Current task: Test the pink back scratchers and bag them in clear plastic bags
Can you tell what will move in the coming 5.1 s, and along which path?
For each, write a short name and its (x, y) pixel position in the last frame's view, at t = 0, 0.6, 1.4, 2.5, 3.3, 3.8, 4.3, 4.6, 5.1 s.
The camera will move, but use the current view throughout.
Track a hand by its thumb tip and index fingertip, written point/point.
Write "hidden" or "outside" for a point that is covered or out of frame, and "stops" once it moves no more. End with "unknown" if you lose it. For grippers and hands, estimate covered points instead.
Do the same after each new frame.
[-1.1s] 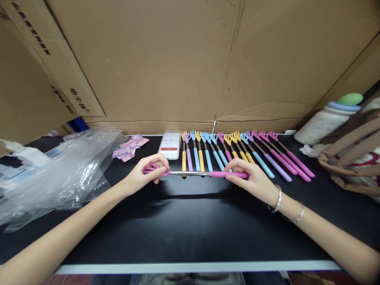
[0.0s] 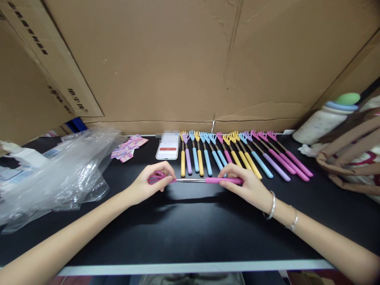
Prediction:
left hand: (175, 176)/(172, 181) (178, 181)/(175, 184) (175, 177)/(176, 178) (166, 194)/(171, 182) (165, 193)/(171, 181) (151, 182)/(160, 178) (153, 176)/(158, 177) stops
right hand: (219, 181)/(220, 180) (217, 184)/(219, 182) (222, 183)/(222, 180) (223, 186)/(223, 184) (227, 190)/(225, 186) (238, 192)/(232, 186) (238, 191)/(233, 186) (239, 192)/(237, 189) (239, 193)/(236, 189)

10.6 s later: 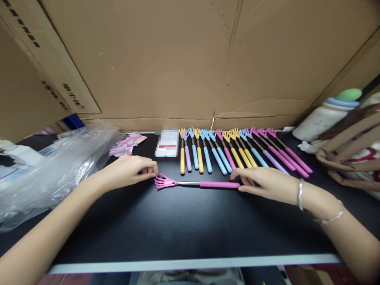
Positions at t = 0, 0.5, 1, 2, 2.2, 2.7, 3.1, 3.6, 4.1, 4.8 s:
pink telescopic back scratcher: (197, 184) (197, 184) (197, 184) (198, 186) (198, 186) (200, 187) (200, 192) (201, 192) (201, 184) (204, 170)
left hand: (156, 173)/(153, 177) (155, 173)/(153, 176) (155, 167)/(154, 171) (179, 191)/(177, 186) (176, 189)/(175, 188) (177, 183)/(177, 183) (185, 190)/(182, 188) (185, 193)/(181, 193) (180, 187)/(175, 189) (152, 168)/(147, 168)
right hand: (238, 187)/(234, 182) (239, 187)/(233, 182) (238, 187)/(234, 182) (218, 183)/(212, 181) (216, 186)/(211, 182) (209, 189)/(204, 184) (209, 193)/(204, 189) (211, 192)/(210, 190) (214, 186)/(218, 185) (244, 168)/(244, 166)

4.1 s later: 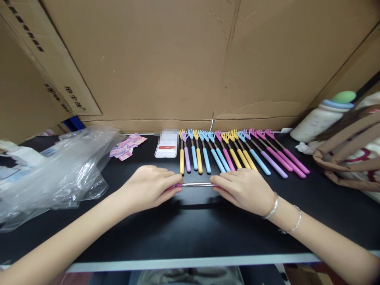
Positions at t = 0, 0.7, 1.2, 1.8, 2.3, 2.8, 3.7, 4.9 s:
pink telescopic back scratcher: (200, 184) (203, 171) (208, 167) (209, 163) (208, 162) (209, 157) (205, 175) (203, 188)
left hand: (179, 187)/(174, 189) (152, 168)/(147, 168) (112, 170)/(110, 169) (97, 163)/(97, 161) (89, 160)/(85, 158) (97, 152)/(94, 152) (160, 175)/(154, 173) (191, 185)/(182, 188)
right hand: (213, 186)/(216, 185) (242, 168)/(242, 166) (296, 166)/(292, 162) (309, 166)/(309, 162) (315, 165)/(317, 164) (311, 164)/(313, 162) (246, 184)/(240, 178) (207, 188)/(213, 188)

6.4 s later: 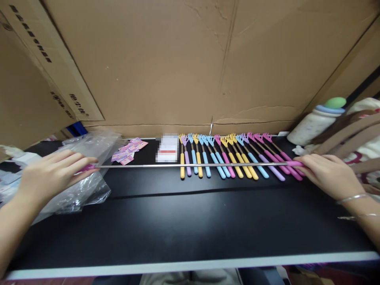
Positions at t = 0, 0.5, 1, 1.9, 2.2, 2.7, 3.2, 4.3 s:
pink telescopic back scratcher: (199, 165) (198, 160) (203, 176) (204, 194) (207, 181) (209, 173) (204, 168) (207, 177)
left hand: (95, 166)/(92, 163) (97, 157)/(93, 156) (162, 174)/(152, 178) (196, 192)/(185, 196) (156, 176)/(145, 178) (112, 172)/(106, 171) (100, 165)/(97, 161) (154, 175)/(144, 175)
right hand: (293, 170)/(296, 166) (296, 165)/(296, 161) (246, 176)/(246, 176) (211, 192)/(213, 194) (249, 180)/(256, 181) (295, 176)/(298, 174) (296, 175)/(302, 174) (253, 179)/(257, 179)

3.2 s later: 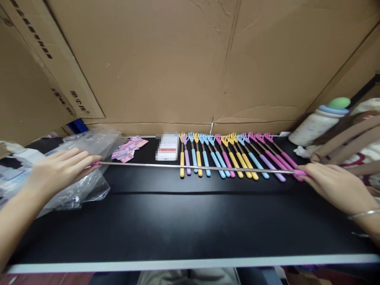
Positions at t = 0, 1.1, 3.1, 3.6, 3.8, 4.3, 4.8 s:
pink telescopic back scratcher: (204, 167) (207, 176) (210, 171) (208, 172) (208, 169) (208, 191) (203, 202)
left hand: (100, 162)/(97, 158) (153, 173)/(144, 173) (113, 172)/(108, 173) (106, 171)/(106, 166) (106, 166)/(105, 165) (180, 187)/(170, 191) (194, 197)/(184, 201)
right hand: (297, 175)/(303, 174) (253, 179)/(257, 179) (299, 176)/(297, 174) (300, 177)/(301, 174) (302, 175)/(302, 173) (230, 195)/(237, 195) (210, 199)/(213, 201)

